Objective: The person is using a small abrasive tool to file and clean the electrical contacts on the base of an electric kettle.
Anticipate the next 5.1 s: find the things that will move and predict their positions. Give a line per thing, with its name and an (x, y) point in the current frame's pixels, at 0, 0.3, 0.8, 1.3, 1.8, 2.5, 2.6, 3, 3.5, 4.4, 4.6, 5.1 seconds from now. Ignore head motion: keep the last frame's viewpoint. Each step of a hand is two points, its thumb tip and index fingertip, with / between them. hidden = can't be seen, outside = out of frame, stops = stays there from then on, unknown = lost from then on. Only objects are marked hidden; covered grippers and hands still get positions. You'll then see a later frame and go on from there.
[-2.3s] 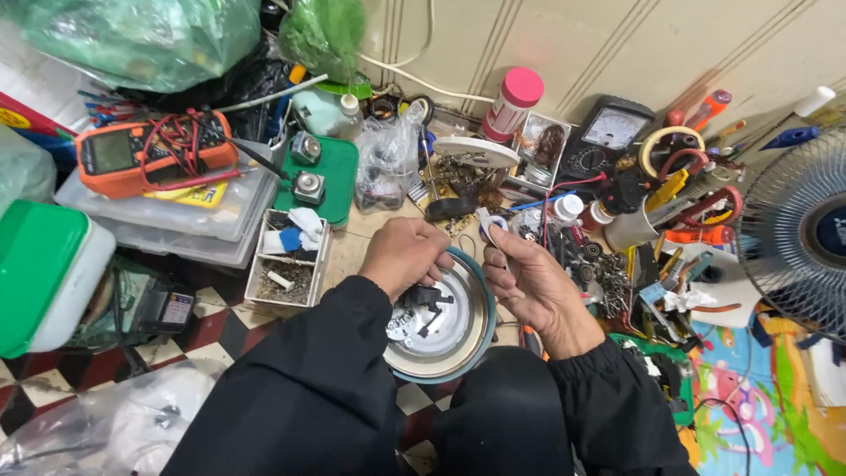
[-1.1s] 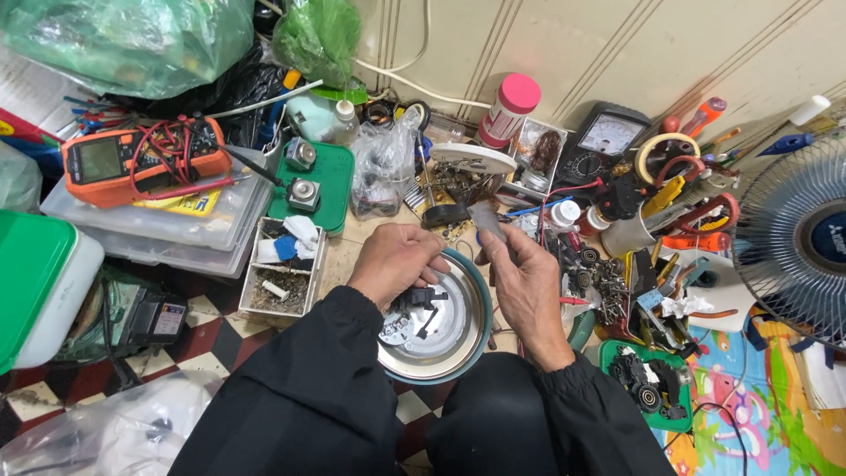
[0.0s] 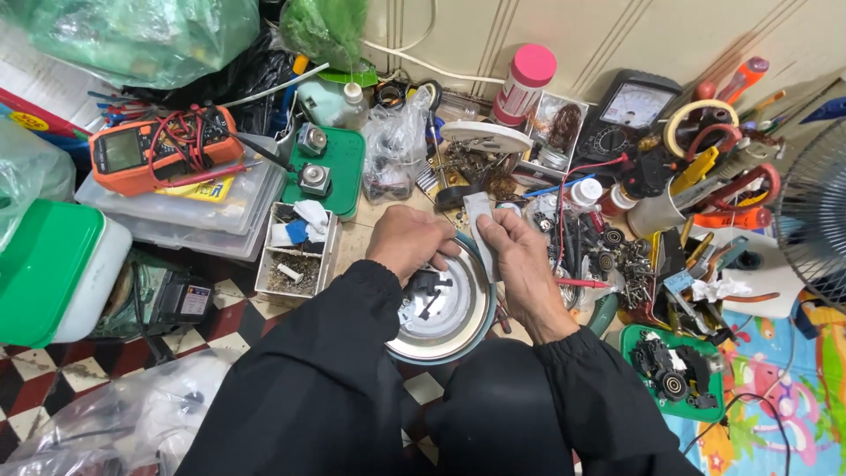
flat grey metal abrasive blade: (482, 233) (486, 240) (487, 243) (482, 231) (482, 229) (495, 240) (492, 238) (488, 236) (481, 225) (491, 233) (492, 239) (500, 257)
left hand: (449, 236)/(451, 245) (458, 248)/(460, 253) (462, 249)/(465, 255) (465, 248)/(469, 252) (466, 248)/(471, 252) (467, 249)/(476, 254) (468, 250)/(477, 255) (470, 249)/(475, 253) (469, 249)/(474, 253) (464, 250)/(467, 253) (463, 254)/(468, 256) (465, 265)/(470, 271)
right hand: (484, 219)/(479, 223) (485, 230)/(484, 234) (487, 237)/(489, 242) (478, 234)/(483, 242) (479, 234)/(485, 244) (493, 234)/(495, 241) (492, 233)/(494, 243) (480, 235)/(486, 244) (479, 226)/(485, 235) (482, 211)/(486, 228) (482, 215)/(484, 228) (502, 246)/(500, 258)

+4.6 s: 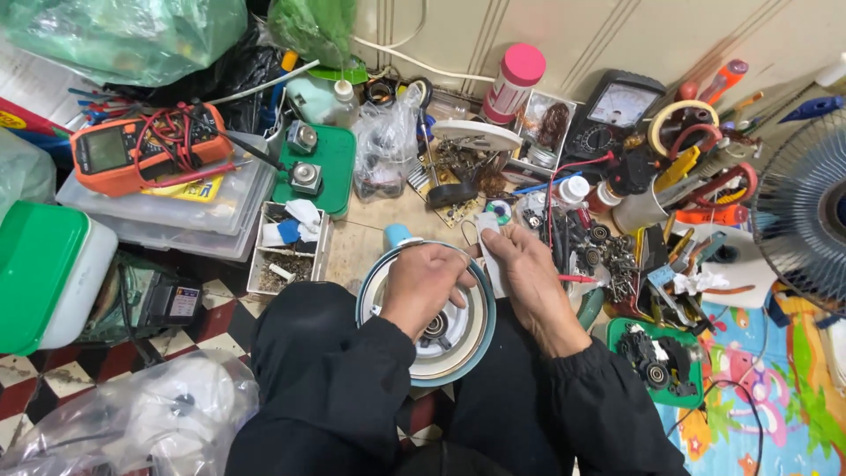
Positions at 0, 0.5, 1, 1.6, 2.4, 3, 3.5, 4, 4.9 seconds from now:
flat grey metal abrasive blade: (492, 251) (500, 270) (493, 269) (476, 266) (504, 290) (493, 271) stops
blue electric kettle with open base: (426, 313) (424, 322) (430, 333) (422, 335) (428, 318) stops
left hand: (463, 267)/(467, 268) (466, 278)/(470, 283) (477, 288)/(476, 296) (460, 290)/(465, 294) (474, 286)/(478, 294) stops
right hand: (481, 228)/(484, 241) (502, 259)/(500, 270) (493, 272)/(497, 290) (479, 273)/(490, 268) (502, 276)/(505, 285) (493, 274)/(494, 287) (487, 273)/(489, 285) (490, 276)/(493, 290) (491, 269)/(489, 286)

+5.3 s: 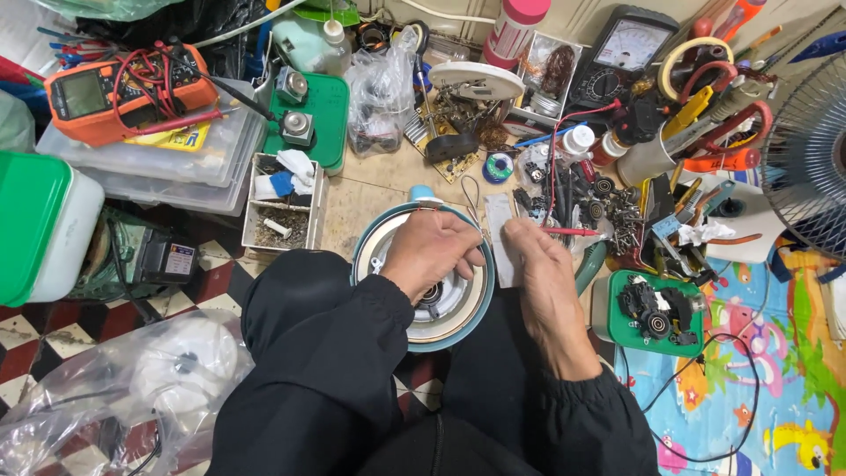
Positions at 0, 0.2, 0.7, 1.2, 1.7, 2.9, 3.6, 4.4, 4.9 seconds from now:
flat grey metal abrasive blade: (501, 235) (505, 235) (490, 221) (491, 218) (493, 216) (493, 220) (500, 229) (489, 224) (488, 226)
right hand: (510, 227)/(505, 221) (504, 249)/(509, 227) (487, 232)/(491, 242) (491, 233)/(493, 246) (491, 229)/(494, 241) (491, 233)/(495, 246) (496, 234)/(494, 243) (487, 232)/(491, 246) (488, 239)/(491, 252)

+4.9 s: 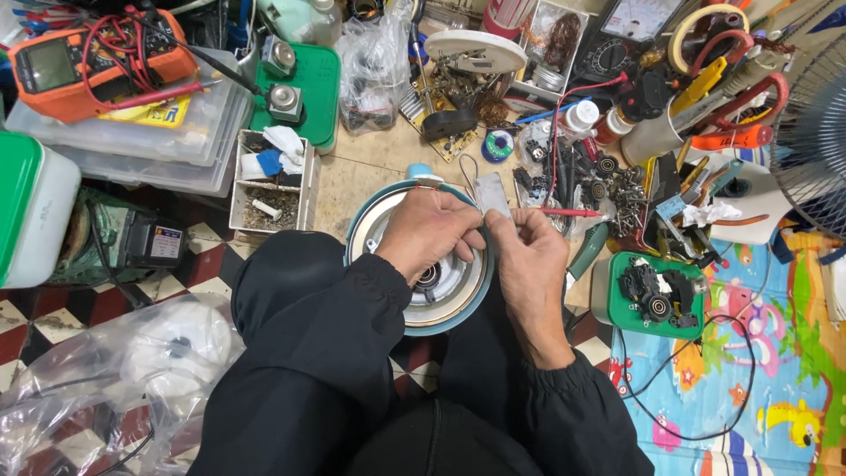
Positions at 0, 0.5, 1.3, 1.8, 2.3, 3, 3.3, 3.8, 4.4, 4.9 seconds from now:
flat grey metal abrasive blade: (492, 200) (495, 198) (493, 192) (508, 193) (497, 202) (490, 196) (490, 197) (505, 199) (495, 179) (481, 179)
right hand: (491, 214)/(494, 227) (494, 210)/(497, 223) (495, 206)/(498, 219) (510, 195)/(508, 206) (502, 211)/(505, 213) (489, 209)/(496, 214) (492, 213)/(498, 216) (511, 200)/(505, 194) (494, 220)/(500, 195) (495, 214)/(497, 227)

